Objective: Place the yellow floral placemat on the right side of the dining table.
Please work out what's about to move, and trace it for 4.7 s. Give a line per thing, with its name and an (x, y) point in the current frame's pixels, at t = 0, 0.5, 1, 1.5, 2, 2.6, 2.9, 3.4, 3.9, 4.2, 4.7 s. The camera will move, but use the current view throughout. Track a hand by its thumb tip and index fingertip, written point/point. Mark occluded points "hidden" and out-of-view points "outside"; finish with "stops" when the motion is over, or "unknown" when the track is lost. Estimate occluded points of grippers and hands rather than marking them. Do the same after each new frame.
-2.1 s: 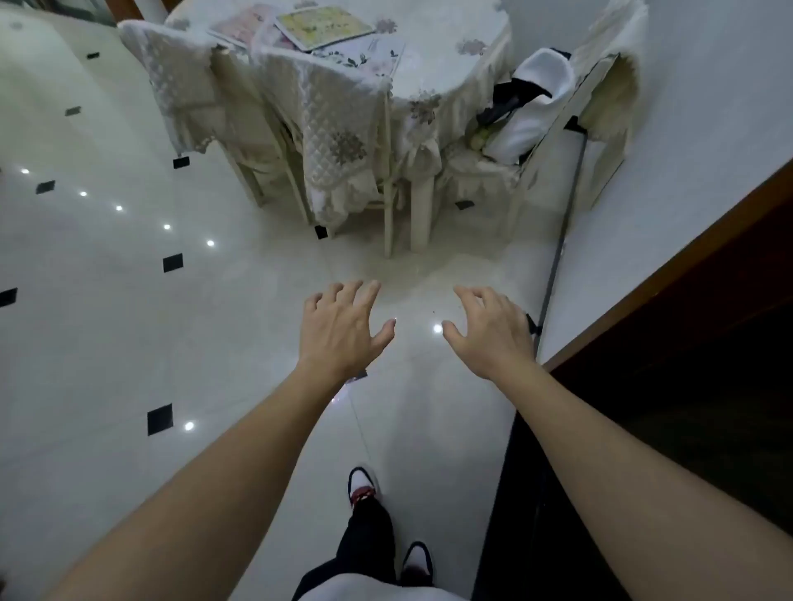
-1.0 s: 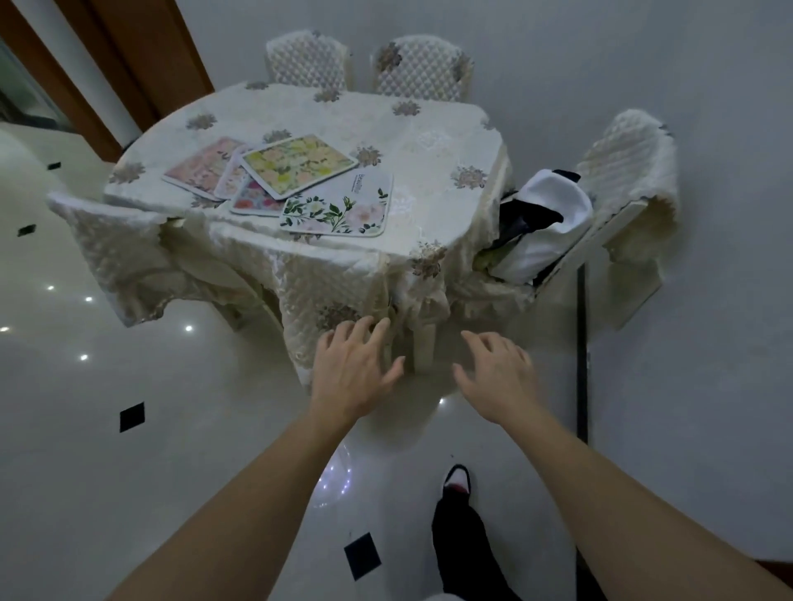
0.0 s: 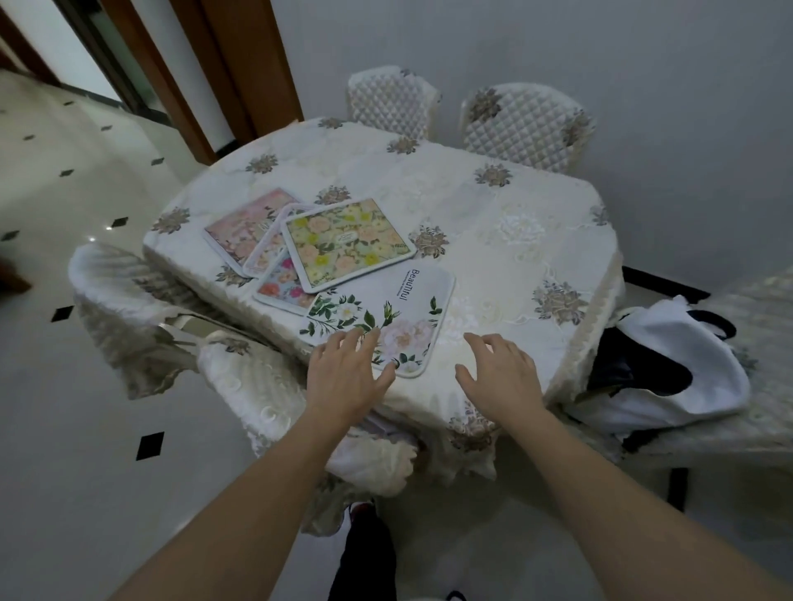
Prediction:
yellow floral placemat: (347, 240) (347, 240) (347, 240) (344, 239) (352, 222) (454, 215) (504, 236) (532, 263) (539, 271) stops
left hand: (392, 362)/(374, 331) (335, 273)/(324, 258) (315, 253)/(299, 248) (309, 253)/(287, 246) (302, 217)/(301, 226) (401, 189)/(394, 203) (452, 203)/(443, 217) (485, 226)/(477, 239) (492, 237)/(485, 250) (488, 239)/(482, 247) (488, 246)/(480, 249)
right hand: (462, 366)/(469, 337) (400, 272)/(411, 256) (390, 235)/(400, 224) (381, 222)/(394, 217) (397, 199)/(403, 209) (521, 207)/(520, 224) (574, 237)/(572, 252) (598, 268)/(599, 280) (604, 273)/(603, 286) (596, 278)/(599, 288) (593, 285)/(600, 289)

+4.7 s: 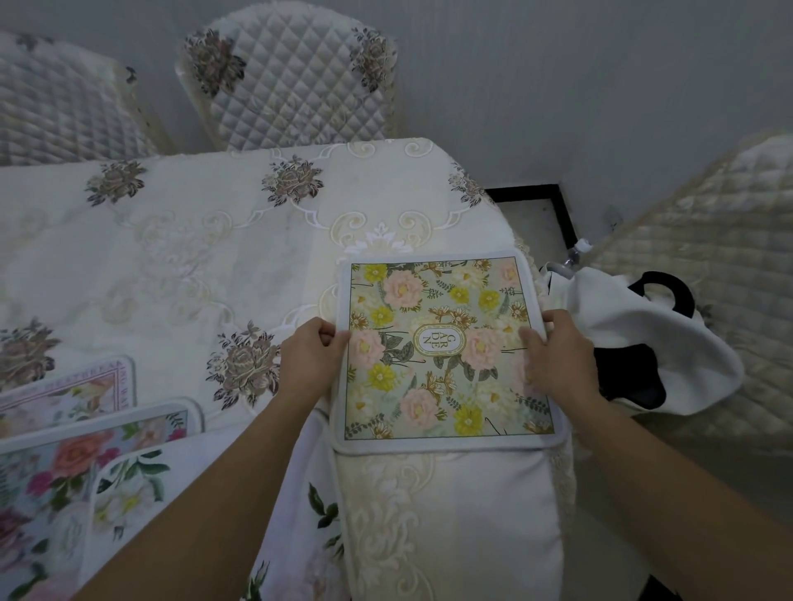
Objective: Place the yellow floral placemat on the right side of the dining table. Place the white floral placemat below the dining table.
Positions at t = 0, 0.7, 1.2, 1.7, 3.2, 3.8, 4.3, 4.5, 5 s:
white floral 'Beautiful' placemat: (192, 508) (192, 508) (192, 508) (192, 508) (262, 536) (154, 547) outside outside outside
left hand: (345, 330)/(336, 337) (351, 338)/(339, 318) (406, 345)/(381, 302) (336, 394)/(306, 346) (48, 600)/outside outside unknown
right hand: (525, 325)/(534, 323) (526, 329)/(539, 315) (471, 340)/(506, 294) (464, 362)/(493, 318) (313, 528)/(318, 559) (132, 557)/(156, 572) outside outside unknown

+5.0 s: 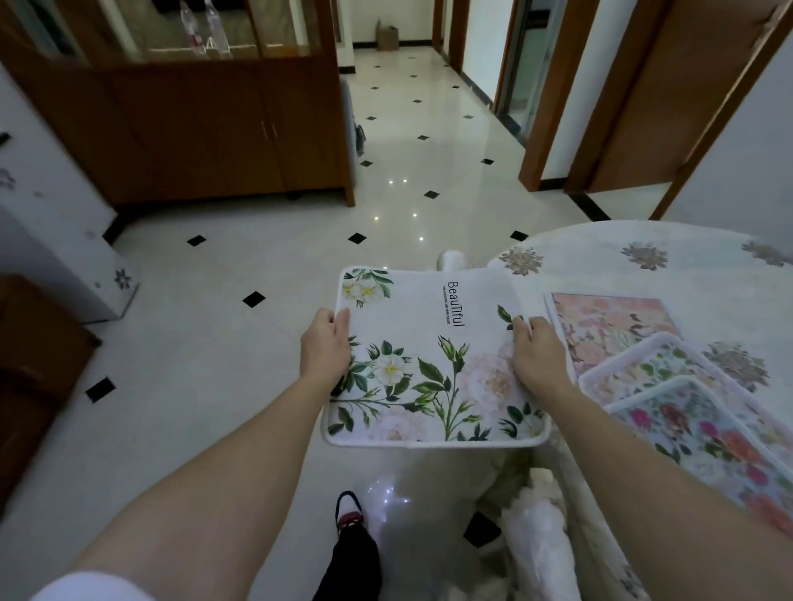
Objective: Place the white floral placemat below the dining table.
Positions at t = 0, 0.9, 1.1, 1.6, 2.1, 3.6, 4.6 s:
white floral 'Beautiful' placemat: (431, 357) (378, 253) (384, 236) (429, 213) (477, 190) (681, 177) outside
left hand: (340, 310)/(338, 332) (308, 190)/(306, 203) (330, 170)/(327, 181) (393, 141)/(388, 153) (452, 123)/(446, 130) (690, 105)/(685, 110) outside
right hand: (520, 321)/(519, 342) (415, 193)/(415, 205) (424, 183)/(423, 194) (469, 163)/(466, 173) (512, 142)/(508, 151) (735, 135)/(727, 142) outside

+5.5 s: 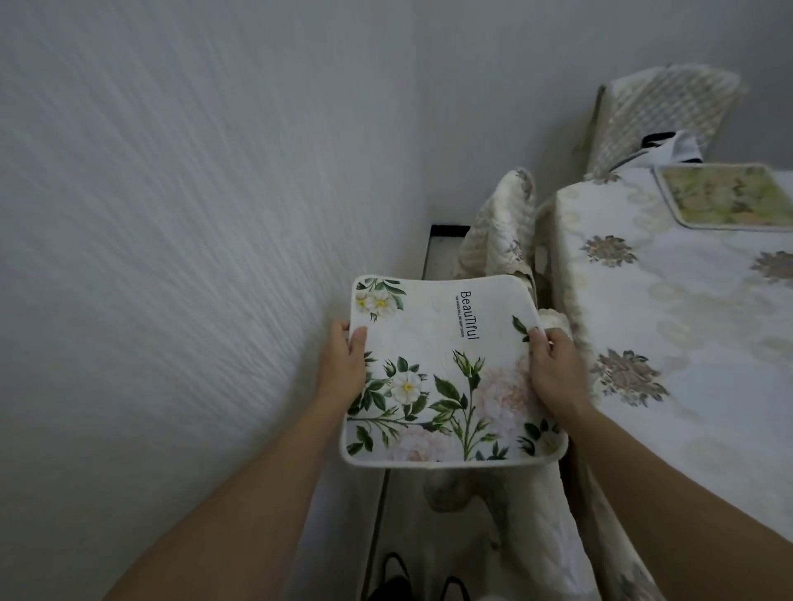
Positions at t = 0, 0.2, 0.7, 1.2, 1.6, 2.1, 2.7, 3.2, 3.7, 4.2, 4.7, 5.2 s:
white floral 'Beautiful' placemat: (446, 371) (455, 337) (451, 238) (496, 187) (567, 160) (628, 182) (624, 236) (632, 248) (635, 250) (635, 249) (644, 249) (644, 249)
left hand: (361, 327)/(360, 332) (380, 296)/(378, 301) (397, 202)/(396, 212) (452, 152)/(450, 160) (540, 121)/(535, 130) (626, 145)/(620, 153) (627, 211)/(624, 215) (631, 220)/(627, 223) (637, 221)/(635, 221) (633, 221)/(634, 217) (628, 246)/(658, 242) (634, 242)/(665, 237)
right hand: (537, 330)/(532, 349) (540, 305)/(534, 320) (528, 226)/(522, 241) (563, 183)/(558, 201) (635, 177)/(623, 193) (690, 220)/(672, 235) (660, 277)/(651, 286) (663, 296)/(653, 301) (666, 300)/(660, 308) (662, 304)/(660, 312) (638, 261)/(678, 278) (651, 267)/(690, 286)

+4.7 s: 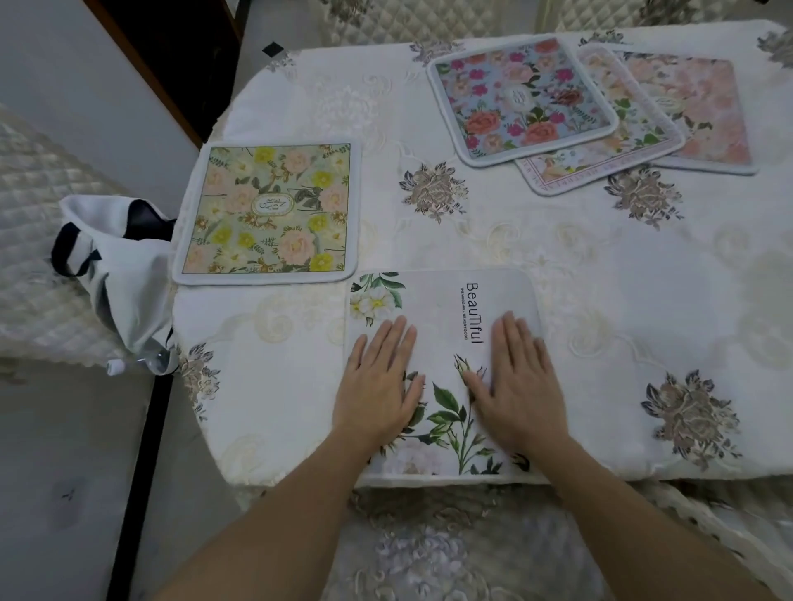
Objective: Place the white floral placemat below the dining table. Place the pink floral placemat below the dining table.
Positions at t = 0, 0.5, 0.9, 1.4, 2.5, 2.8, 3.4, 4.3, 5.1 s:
left hand: (420, 376)/(409, 328) (426, 371)/(408, 318) (587, 364)/(583, 300) outside outside outside outside outside outside
right hand: (471, 371)/(506, 323) (507, 361)/(531, 315) (679, 359)/(702, 305) outside unknown

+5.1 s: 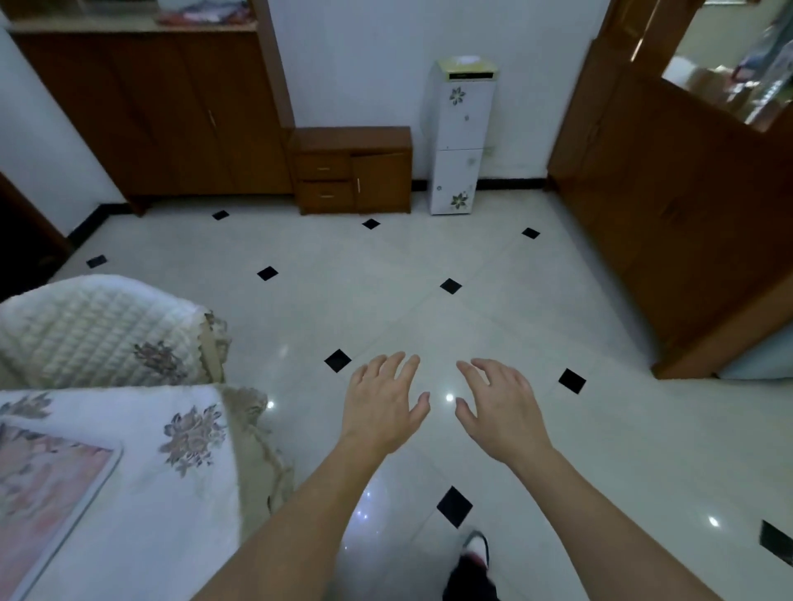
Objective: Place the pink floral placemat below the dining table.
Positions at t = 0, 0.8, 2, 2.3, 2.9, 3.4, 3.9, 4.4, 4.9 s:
left hand: (424, 396)/(410, 365) (330, 225)/(313, 219) (120, 215)/(100, 221) (40, 226)/(15, 235) outside outside outside outside outside
right hand: (461, 405)/(466, 372) (354, 235)/(348, 220) (140, 210)/(126, 206) (56, 222)/(36, 221) outside outside outside outside outside

